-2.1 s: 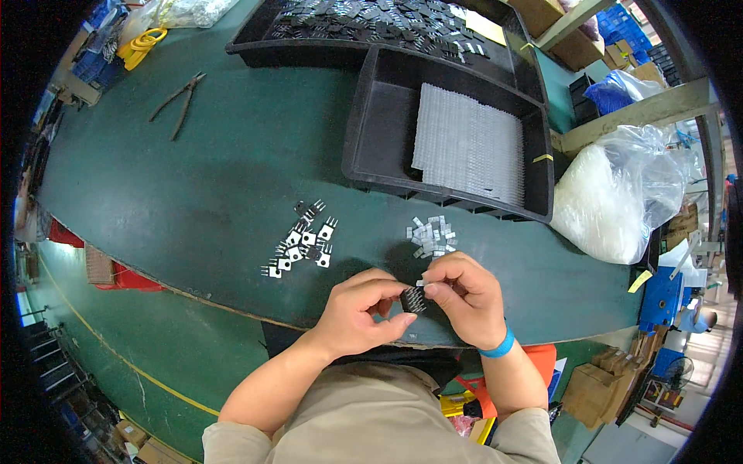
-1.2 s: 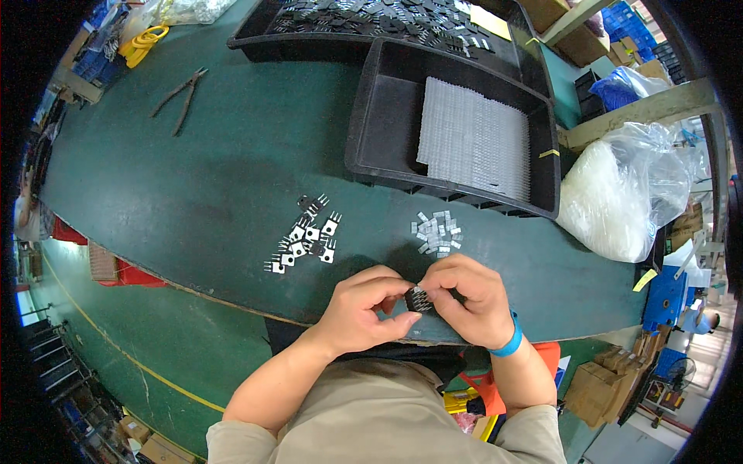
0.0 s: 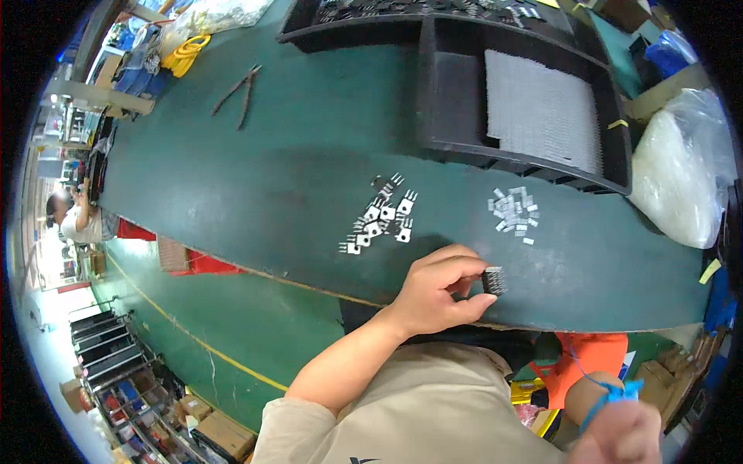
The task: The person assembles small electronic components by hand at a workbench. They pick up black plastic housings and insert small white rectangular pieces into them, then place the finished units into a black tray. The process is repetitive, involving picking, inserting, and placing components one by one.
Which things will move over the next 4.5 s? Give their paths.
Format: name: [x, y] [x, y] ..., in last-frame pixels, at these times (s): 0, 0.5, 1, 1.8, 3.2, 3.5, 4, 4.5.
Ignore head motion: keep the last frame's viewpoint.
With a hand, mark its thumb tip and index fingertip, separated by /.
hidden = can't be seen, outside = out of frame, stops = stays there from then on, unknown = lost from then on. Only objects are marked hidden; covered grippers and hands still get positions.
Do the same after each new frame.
small translucent white sleeve: hidden hidden [507, 274] [498, 276] [497, 269] stops
small translucent white sleeve: hidden hidden hidden hidden hidden hidden [511, 239] [512, 261]

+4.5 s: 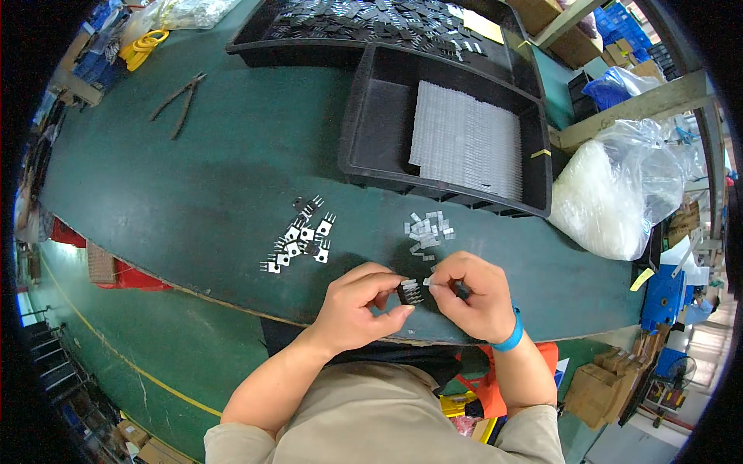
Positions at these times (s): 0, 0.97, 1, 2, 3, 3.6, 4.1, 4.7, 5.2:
small translucent white sleeve: [427, 281] [412, 292] [412, 291] [415, 292] [422, 296] [414, 287] stops
small translucent white sleeve: hidden hidden hidden [428, 258] [428, 258] [429, 258] [429, 280] [414, 296] [417, 296]
right hand: [434, 290]/[438, 281] [453, 275]/[449, 263] [459, 266]/[455, 254] [426, 300]/[431, 290] [420, 308]/[426, 276] [442, 261]/[444, 253] [435, 287]/[438, 276] [431, 300]/[419, 294] [444, 289]/[437, 273]

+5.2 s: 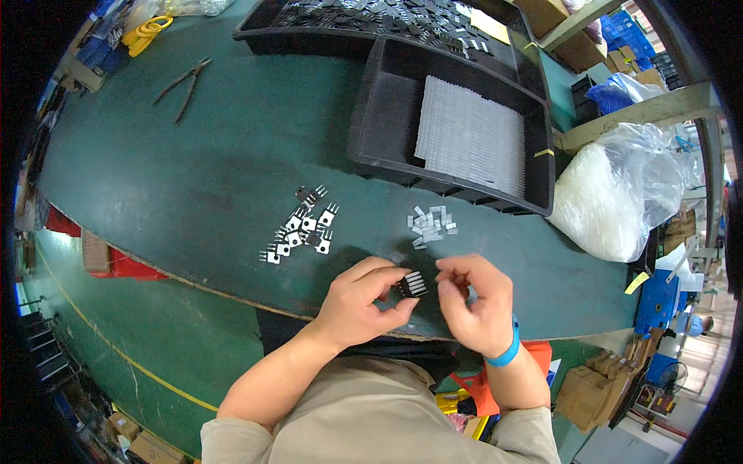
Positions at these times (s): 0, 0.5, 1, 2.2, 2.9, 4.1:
small translucent white sleeve: [418, 287] [416, 284] [416, 285] [413, 282] [413, 280] [413, 301]
small translucent white sleeve: [420, 290] [417, 289] [418, 289] [414, 286] [415, 286] [418, 306]
small translucent white sleeve: hidden hidden [434, 283] [416, 290] [415, 289] [413, 309]
left hand: [410, 300]/[408, 274] [409, 300]/[406, 273] [409, 301]/[407, 273] [408, 298]/[404, 272] [406, 296]/[408, 263] [402, 314]/[420, 283]
right hand: [447, 284]/[441, 267] [429, 253]/[431, 246] [434, 292]/[443, 282] [432, 308]/[429, 294] [418, 297]/[413, 262] [424, 317]/[439, 260]

